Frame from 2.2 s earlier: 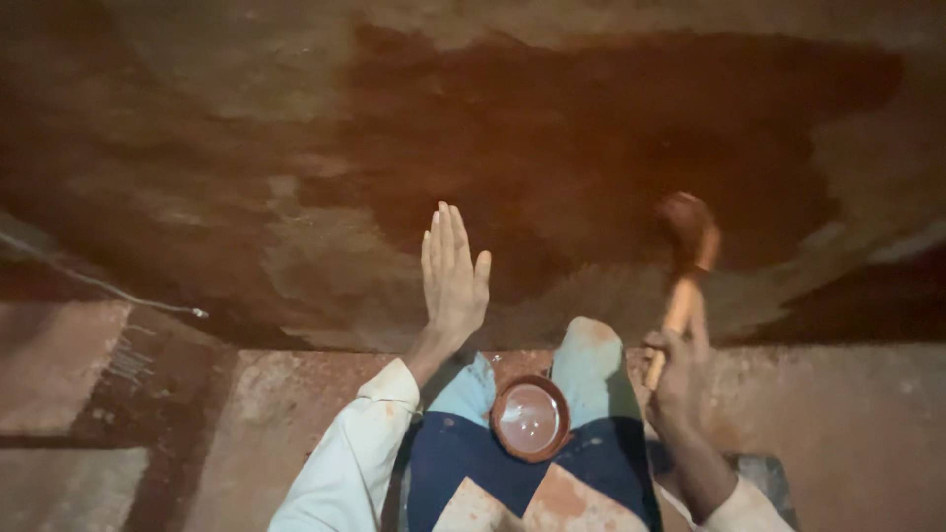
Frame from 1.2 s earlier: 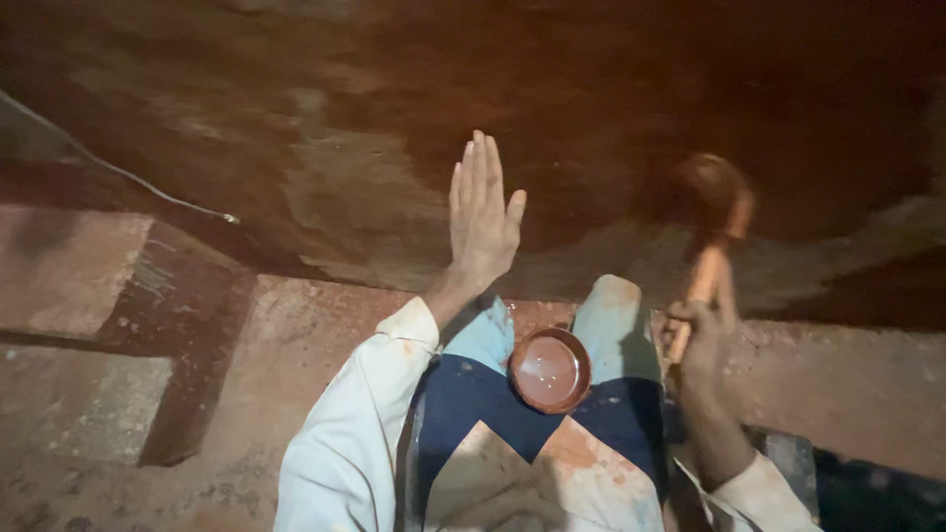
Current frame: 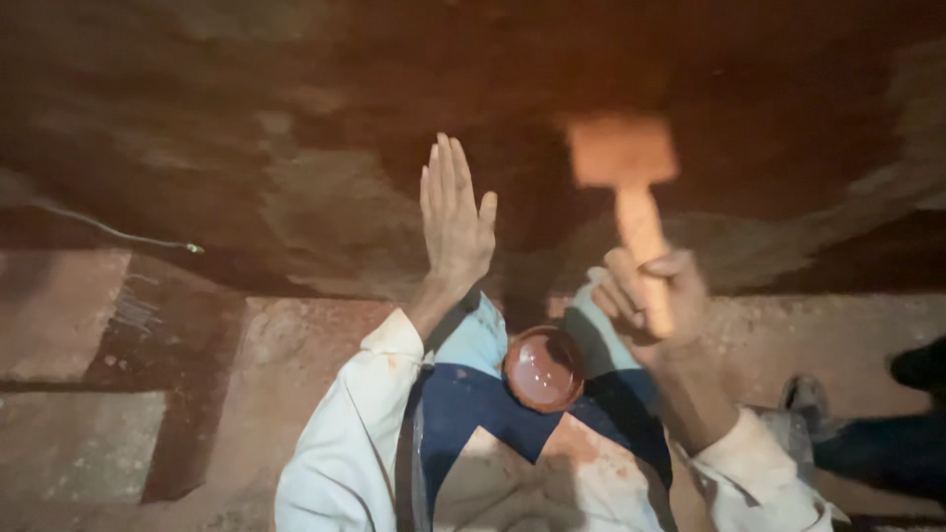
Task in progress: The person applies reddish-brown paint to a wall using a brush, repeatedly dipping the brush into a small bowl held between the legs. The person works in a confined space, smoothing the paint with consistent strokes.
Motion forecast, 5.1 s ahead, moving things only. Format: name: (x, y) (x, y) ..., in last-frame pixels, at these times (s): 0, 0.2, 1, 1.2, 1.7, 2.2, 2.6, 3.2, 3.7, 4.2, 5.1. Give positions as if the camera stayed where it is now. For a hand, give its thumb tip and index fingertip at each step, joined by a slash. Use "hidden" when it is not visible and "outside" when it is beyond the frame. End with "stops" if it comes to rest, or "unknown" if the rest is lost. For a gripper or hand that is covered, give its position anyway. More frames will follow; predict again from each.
wide orange-handled paintbrush: (631, 189) (681, 138) (550, 256) (557, 214) (550, 221) (757, 230) (602, 238) (753, 240) (585, 253) (689, 240) (634, 207)
right hand: (659, 259)/(634, 260) (704, 224)/(668, 236) (557, 274)/(552, 284) (579, 254)/(572, 268) (554, 301)/(562, 231) (710, 287)/(754, 242) (600, 319)/(615, 253) (705, 287)/(738, 245) (587, 327)/(594, 268) (660, 292)/(671, 254) (645, 270)/(630, 277)

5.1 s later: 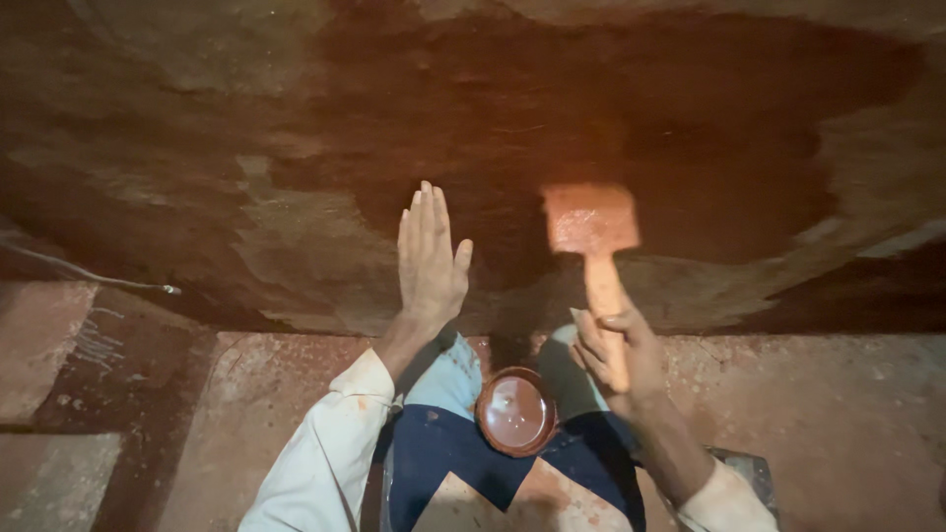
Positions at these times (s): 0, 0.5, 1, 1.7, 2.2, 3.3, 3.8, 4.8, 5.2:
wide orange-handled paintbrush: (597, 254) (558, 276) (539, 263) (505, 290) (635, 273) (693, 280) (584, 277) (650, 287) (612, 273)
left hand: (467, 240)/(433, 190) (468, 241)/(434, 190) (461, 237)/(427, 187) (444, 231)/(405, 183) (455, 236)/(416, 187) (465, 239)/(429, 191) stops
right hand: (609, 314)/(595, 321) (562, 313)/(552, 331) (550, 288)/(543, 308) (507, 319)/(499, 330) (610, 333)/(639, 294) (649, 319)/(686, 282) (574, 342)/(594, 290) (616, 330)/(641, 294) (600, 332)/(618, 284)

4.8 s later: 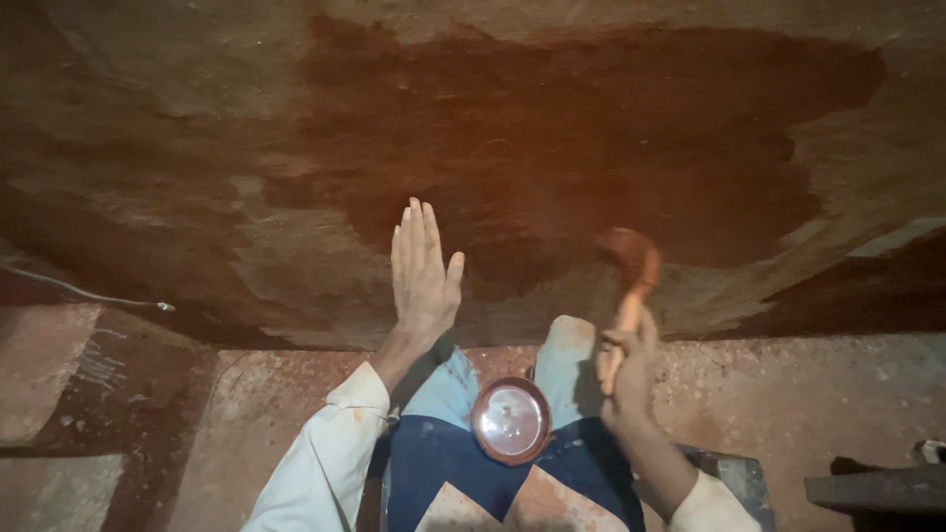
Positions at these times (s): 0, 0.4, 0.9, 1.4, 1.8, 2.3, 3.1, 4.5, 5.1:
wide orange-handled paintbrush: (640, 291) (601, 278) (665, 279) (544, 294) (679, 279) (530, 301) (585, 227) (523, 314) (727, 267)
right hand: (608, 334)/(632, 299) (591, 337)/(608, 289) (636, 332)/(668, 292) (551, 359)/(559, 300) (644, 332)/(681, 294) (547, 366)/(541, 313) (587, 285)/(567, 260) (517, 369)/(530, 327) (669, 313)/(731, 280)

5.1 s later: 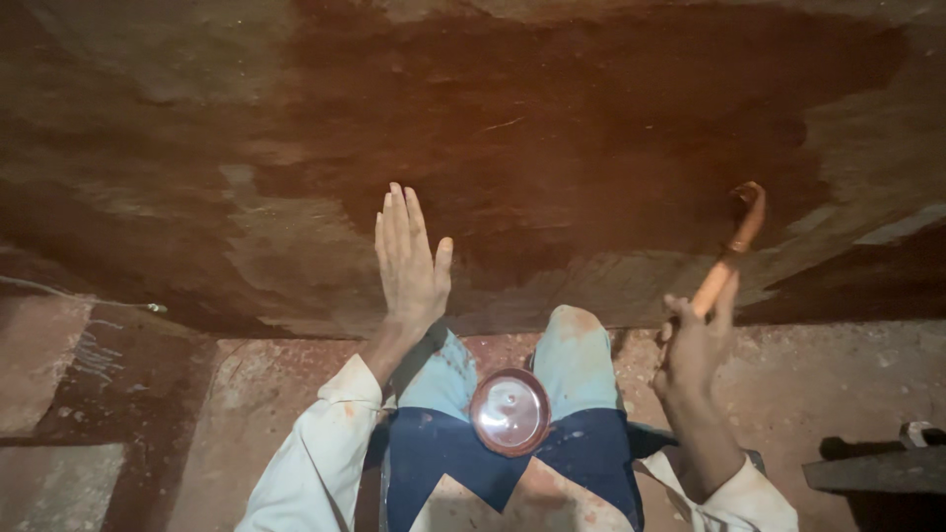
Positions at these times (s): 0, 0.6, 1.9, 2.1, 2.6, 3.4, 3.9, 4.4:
wide orange-handled paintbrush: (730, 257) (589, 263) (661, 266) (550, 278) (718, 264) (642, 280) (552, 293) (719, 272)
right hand: (671, 304)/(735, 270) (568, 335)/(596, 282) (622, 318)/(657, 276) (549, 350)/(564, 282) (669, 311)/(727, 274) (609, 337)/(644, 285) (560, 370)/(562, 307) (669, 321)/(724, 275)

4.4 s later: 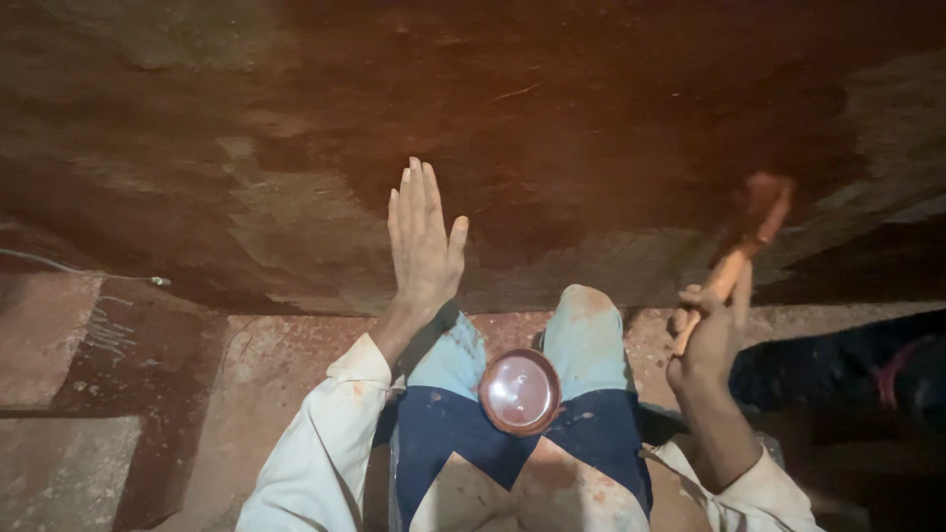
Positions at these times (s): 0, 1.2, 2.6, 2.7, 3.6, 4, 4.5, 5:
wide orange-handled paintbrush: (742, 251) (616, 251) (509, 288) (501, 266) (658, 245) (644, 239) (695, 243) (563, 268)
left hand: (462, 217)/(422, 164) (459, 215)/(416, 164) (444, 206)/(398, 156) (435, 201)/(385, 153) (420, 197)/(369, 149) (435, 204)/(387, 155) (459, 215)/(415, 165) (463, 218)/(422, 166)
right hand: (687, 301)/(746, 254) (597, 318)/(622, 263) (518, 326)/(521, 299) (506, 308)/(513, 276) (638, 312)/(670, 268) (614, 307)/(633, 264) (647, 308)/(692, 256) (565, 353)/(578, 284)

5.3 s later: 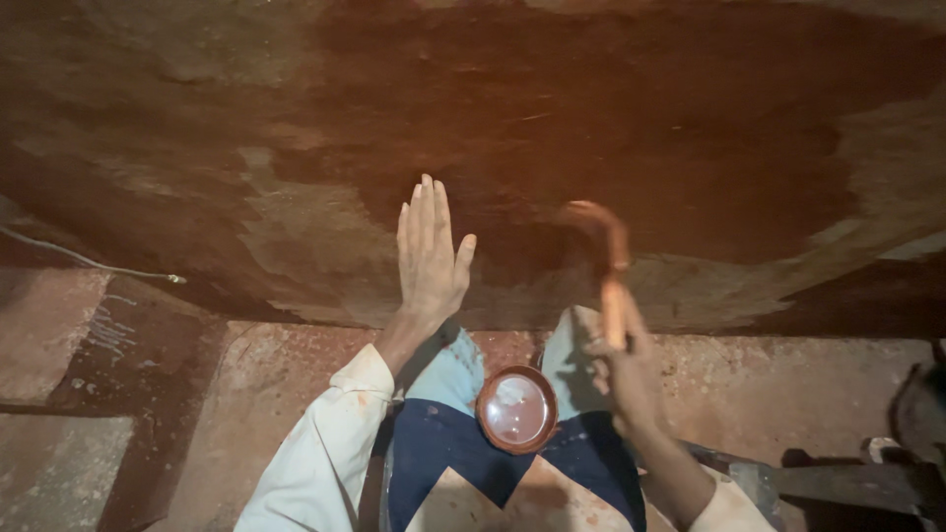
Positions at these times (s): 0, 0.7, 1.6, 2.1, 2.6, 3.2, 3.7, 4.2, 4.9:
wide orange-handled paintbrush: (615, 276) (531, 303) (614, 229) (561, 273) (555, 281) (528, 249) (488, 289) (515, 208) (612, 252)
left hand: (471, 234)/(434, 183) (467, 233)/(430, 182) (473, 235)/(439, 183) (472, 237)/(438, 186) (474, 237)/(440, 185) (460, 230)/(424, 179) (438, 221)/(397, 168) (436, 220)/(387, 171) (450, 228)/(408, 175)
right hand: (592, 355)/(623, 292) (549, 380)/(543, 323) (611, 303)/(601, 305) (562, 315)/(557, 323) (554, 324)/(548, 330) (533, 294)/(520, 289) (485, 321)/(477, 332) (521, 284)/(511, 266) (598, 315)/(616, 260)

